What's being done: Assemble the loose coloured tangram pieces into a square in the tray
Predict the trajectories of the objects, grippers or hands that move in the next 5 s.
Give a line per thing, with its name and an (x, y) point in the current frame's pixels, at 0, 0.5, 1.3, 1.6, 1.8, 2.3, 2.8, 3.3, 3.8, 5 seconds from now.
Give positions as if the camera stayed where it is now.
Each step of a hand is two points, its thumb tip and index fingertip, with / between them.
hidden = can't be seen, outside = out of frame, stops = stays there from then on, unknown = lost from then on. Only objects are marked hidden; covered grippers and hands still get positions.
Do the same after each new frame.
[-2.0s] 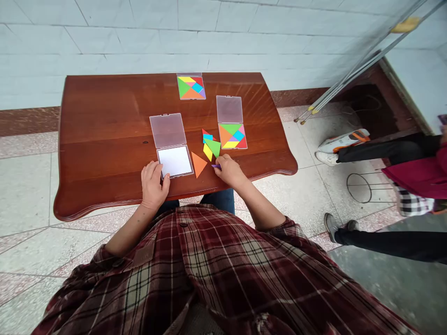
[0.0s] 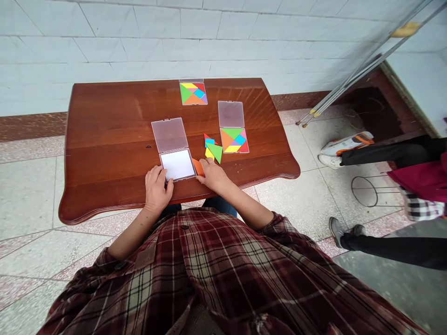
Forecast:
large orange triangle piece: (198, 167) (198, 167) (199, 165) (199, 165) (199, 165) (201, 164) (200, 167) (200, 169) (203, 171) (212, 178)
left hand: (171, 180)/(169, 171) (171, 180)/(169, 170) (171, 179)/(169, 170) (170, 179)/(169, 170) (171, 179)/(169, 170) (171, 179)/(170, 172) (171, 179)/(171, 174) (170, 179)/(170, 176) (170, 180)/(171, 176) (214, 191)/(211, 186)
right hand: (198, 176)/(200, 163) (202, 175)/(201, 164) (202, 175)/(201, 161) (203, 174)/(202, 162) (203, 174)/(202, 162) (204, 174)/(202, 157) (204, 173)/(202, 162) (201, 172)/(202, 166) (204, 177)/(208, 169) (206, 174)/(211, 172)

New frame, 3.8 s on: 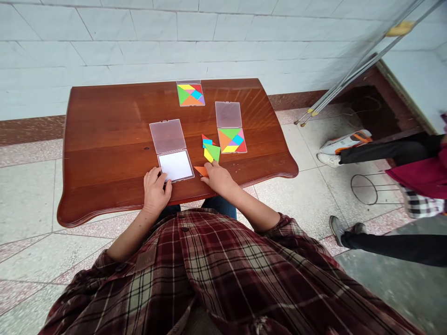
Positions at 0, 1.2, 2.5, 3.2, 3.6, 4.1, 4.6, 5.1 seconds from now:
large orange triangle piece: (202, 171) (218, 180) (188, 168) (177, 159) (171, 156) (176, 156) (181, 156) (181, 156)
left hand: (169, 181)/(169, 177) (212, 191)/(209, 186) (188, 167)/(183, 173) (161, 169)/(163, 167) (165, 170)/(164, 165) (163, 170)/(164, 166) stops
right hand: (203, 177)/(206, 170) (205, 174)/(209, 173) (186, 163)/(188, 164) (185, 155)/(183, 151) (177, 161)/(179, 157) (185, 156)/(189, 154) (224, 158)/(222, 157) (212, 154)/(217, 149)

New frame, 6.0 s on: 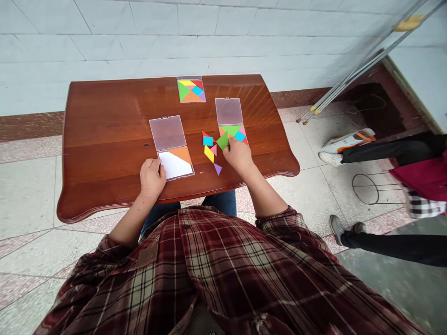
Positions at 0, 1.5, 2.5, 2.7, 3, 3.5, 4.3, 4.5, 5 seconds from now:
large green triangle piece: (223, 140) (187, 160) (178, 165) (173, 162) (172, 164) (175, 168) stops
left hand: (161, 168)/(163, 164) (162, 168)/(164, 165) (169, 164)/(170, 161) (163, 163)/(162, 161) (161, 165)/(161, 164) (168, 164)/(165, 162) (168, 165)/(167, 158) (169, 165)/(169, 157) (171, 165)/(172, 157)
right hand: (228, 148)/(226, 149) (193, 161)/(188, 163) (184, 159)/(179, 162) (188, 149)/(186, 149) (189, 166)/(187, 166) (186, 163)/(188, 164) (188, 169)/(190, 171) (192, 167)/(191, 169) (195, 166)/(193, 168)

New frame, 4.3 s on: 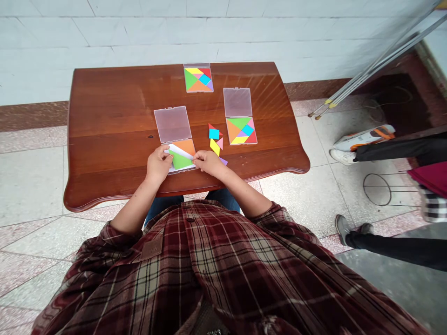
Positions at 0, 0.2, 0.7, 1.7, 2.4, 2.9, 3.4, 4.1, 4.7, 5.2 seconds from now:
large green triangle piece: (180, 161) (180, 161) (182, 161) (168, 159) (168, 162) (168, 162) (168, 162) (166, 167) (163, 166) (160, 163)
yellow parallelogram piece: (214, 147) (214, 147) (214, 147) (212, 144) (210, 146) (207, 144) (197, 150) (176, 151) (177, 158) (185, 151)
left hand: (172, 157)/(171, 150) (173, 157)/(173, 149) (175, 158)/(176, 150) (160, 155)/(156, 149) (160, 157)/(157, 151) (161, 158)/(157, 151) (160, 158)/(157, 151) (159, 160)/(158, 153) (156, 158)/(155, 152) (152, 157)/(150, 151)
right hand: (193, 163)/(194, 164) (197, 161)/(195, 163) (199, 159)/(198, 161) (213, 149)/(214, 143) (211, 152)/(213, 145) (210, 152)/(209, 149) (200, 158)/(199, 155) (182, 156)/(177, 151) (184, 162)/(177, 156) (193, 155)/(186, 150)

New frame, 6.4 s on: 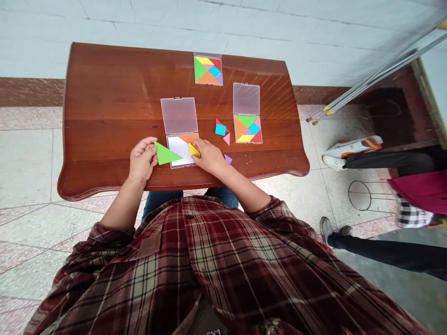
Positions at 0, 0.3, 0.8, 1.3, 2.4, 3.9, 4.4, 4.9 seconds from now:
right hand: (195, 156)/(193, 147) (195, 157)/(193, 148) (194, 157)/(192, 149) (197, 159)/(194, 154) (197, 157)/(199, 155) (207, 151)/(205, 148) (213, 151)/(209, 148) (216, 155)/(211, 155)

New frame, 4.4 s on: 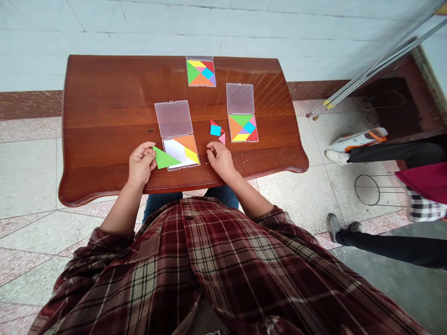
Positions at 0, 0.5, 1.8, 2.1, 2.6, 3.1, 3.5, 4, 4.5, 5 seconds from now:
large green triangle piece: (164, 159) (164, 159) (174, 161) (175, 160) (175, 160) (175, 161) (174, 162) (179, 163) stops
left hand: (158, 151)/(154, 146) (159, 152)/(154, 146) (166, 155)/(166, 150) (167, 154)/(167, 148) (164, 153)/(166, 149) (165, 155)/(166, 151) (165, 156)/(167, 150) (176, 167)/(178, 162) (177, 168)/(182, 163) (171, 167)/(178, 162)

